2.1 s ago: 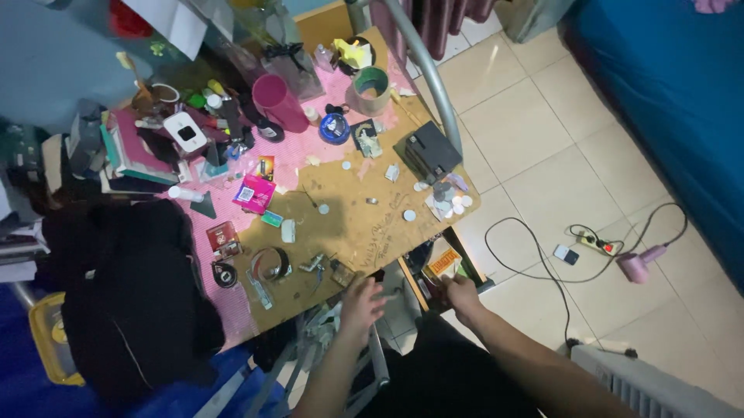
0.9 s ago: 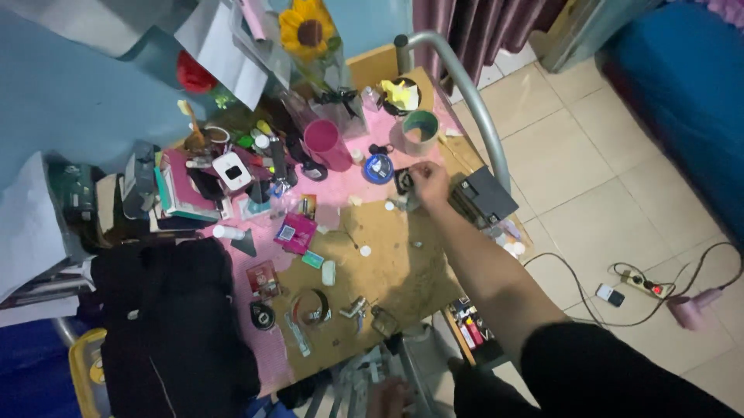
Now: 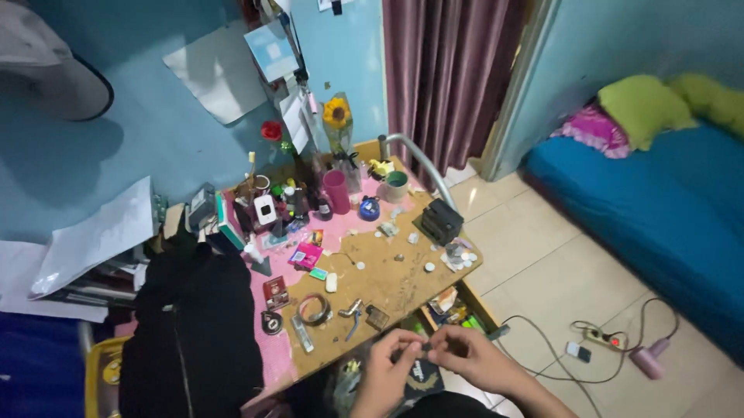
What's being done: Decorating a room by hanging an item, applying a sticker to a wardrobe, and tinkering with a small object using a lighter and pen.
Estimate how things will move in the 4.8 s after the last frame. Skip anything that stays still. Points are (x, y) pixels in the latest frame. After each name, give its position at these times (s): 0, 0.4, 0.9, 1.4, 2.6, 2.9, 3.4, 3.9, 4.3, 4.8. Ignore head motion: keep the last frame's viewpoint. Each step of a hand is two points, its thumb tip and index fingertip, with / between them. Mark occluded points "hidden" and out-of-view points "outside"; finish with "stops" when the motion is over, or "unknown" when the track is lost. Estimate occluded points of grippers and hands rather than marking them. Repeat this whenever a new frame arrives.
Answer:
black sticker with gold laurel wreath: (422, 374) (434, 416) outside (637, 375) outside outside outside outside outside outside
left hand: (417, 342)/(419, 339) (439, 402)/(431, 383) (513, 410)/(512, 376) (643, 382)/(659, 364) outside outside outside outside outside outside
right hand: (430, 355)/(434, 353) (456, 405)/(459, 414) (551, 417)/outside outside/(635, 409) outside outside outside outside outside outside

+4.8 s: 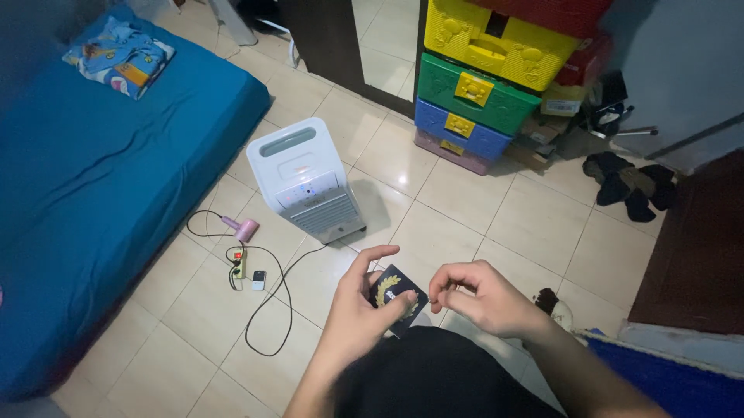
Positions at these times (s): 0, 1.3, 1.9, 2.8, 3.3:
black sticker with gold laurel wreath: (396, 298) (409, 308) (399, 309) stops
left hand: (411, 299)/(398, 250) (421, 311)/(413, 259) (413, 311)/(403, 259) (415, 317)/(404, 262) (414, 317)/(407, 263)
right hand: (441, 295)/(435, 302) (444, 315)/(443, 317) (441, 313)/(435, 317) (438, 320)/(437, 325) (437, 320)/(434, 324)

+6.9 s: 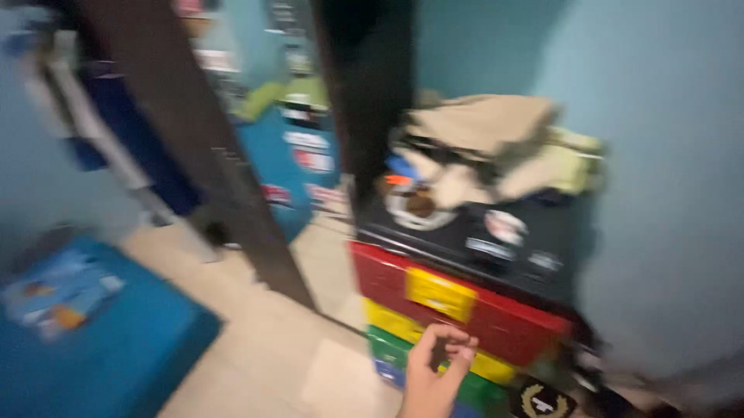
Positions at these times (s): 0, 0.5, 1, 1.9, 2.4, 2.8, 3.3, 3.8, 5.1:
left hand: (467, 356)/(462, 346) (310, 321)/(308, 300) (238, 230)/(194, 191) (251, 247)/(236, 205) (255, 252)/(240, 209) (259, 249)/(241, 207) (258, 248)/(244, 209) (255, 248)/(245, 214) (264, 249)/(253, 205)

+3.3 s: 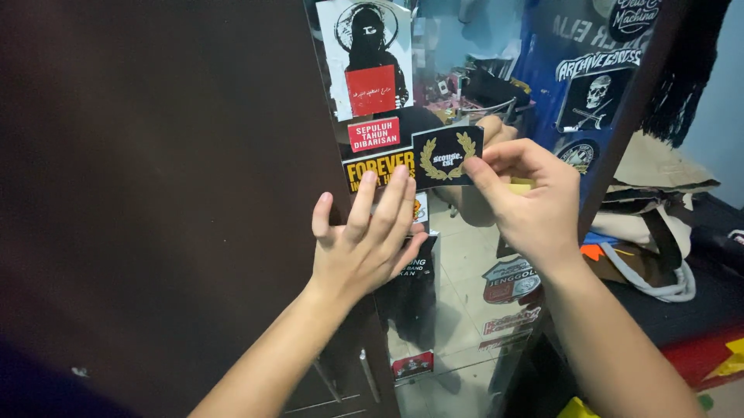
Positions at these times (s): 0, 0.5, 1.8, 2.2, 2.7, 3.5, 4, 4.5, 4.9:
black sticker with gold laurel wreath: (448, 157) (448, 159) (450, 155) (452, 151) (444, 145) (424, 112) hidden hidden hidden
yellow sticker backing paper: (521, 182) (518, 185) (518, 176) (519, 168) (498, 178) (506, 196) (690, 377) outside outside
left hand: (421, 228)/(409, 182) (421, 228)/(405, 188) (424, 228)/(424, 175) (424, 227)/(422, 174) (424, 221)/(422, 173) (410, 246)/(389, 200) (619, 405)/(609, 358) outside outside
right hand: (471, 166)/(477, 160) (471, 169)/(478, 164) (475, 162)/(486, 160) (473, 157)/(472, 154) (486, 130)/(454, 109) (487, 141)/(452, 119) (671, 359)/(601, 318) outside outside

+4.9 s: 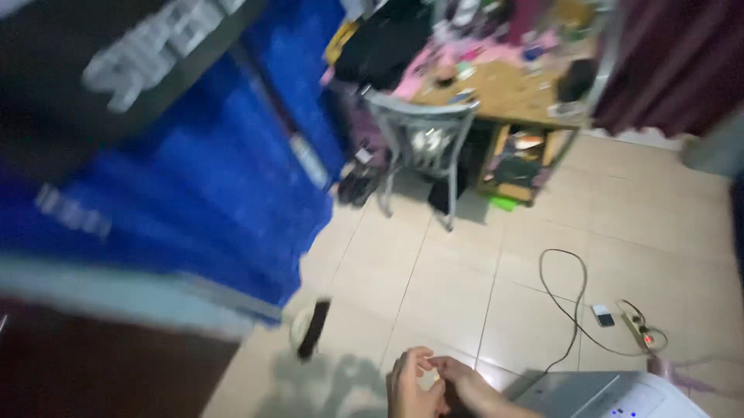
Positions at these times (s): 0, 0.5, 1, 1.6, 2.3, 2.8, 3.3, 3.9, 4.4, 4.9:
yellow sticker backing paper: (459, 306) (443, 254) (475, 174) (414, 95) (418, 81) stops
small brown lighter-like device with red light: hidden (476, 106) (476, 106) (485, 110) (487, 81) (519, 41) (522, 43) (481, 66) (455, 75) (449, 82)
left hand: (434, 369)/(428, 351) (441, 249)/(452, 244) (479, 154)/(482, 153) (415, 78)/(415, 83) (480, 85)/(481, 89) (505, 35)/(506, 36) (508, 36)/(508, 35) (464, 69)/(464, 76) (452, 76)/(452, 82) (446, 75)/(444, 91)
right hand: (439, 355)/(423, 362) (475, 258)/(445, 259) (485, 168)/(476, 176) (479, 121)/(492, 121) (487, 90)/(483, 93) (520, 68)/(516, 66) (520, 67)/(512, 64) (480, 74)/(476, 74) (468, 80)/(454, 85) (454, 90)/(452, 96)

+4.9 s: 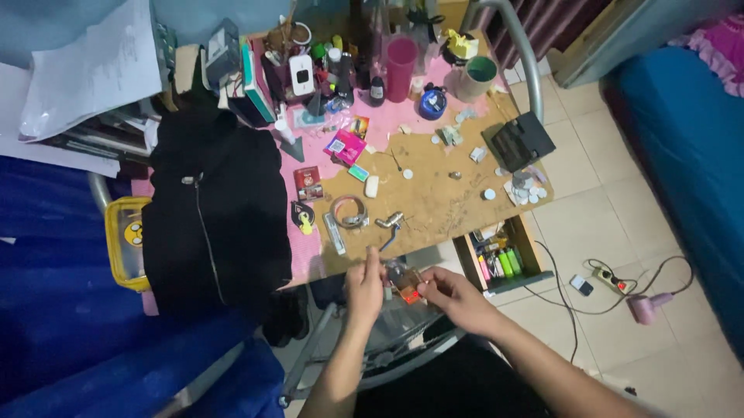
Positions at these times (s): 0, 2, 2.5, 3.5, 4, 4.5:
small red packet: (308, 183) (308, 183) (306, 176) (394, 275) (397, 262) (393, 270)
brown tape roll: (348, 211) (348, 211) (348, 211) (348, 211) (352, 191) (326, 159)
left hand: (381, 255)/(389, 268) (357, 300)/(356, 300) (323, 198)/(312, 182) (398, 285)/(391, 264) (398, 296)/(390, 274) (389, 290)/(378, 281)
right hand: (421, 288)/(418, 290) (327, 56)/(336, 56) (365, 207)/(366, 201) (402, 267)/(399, 256) (362, 208)/(362, 187) (348, 188)/(344, 170)

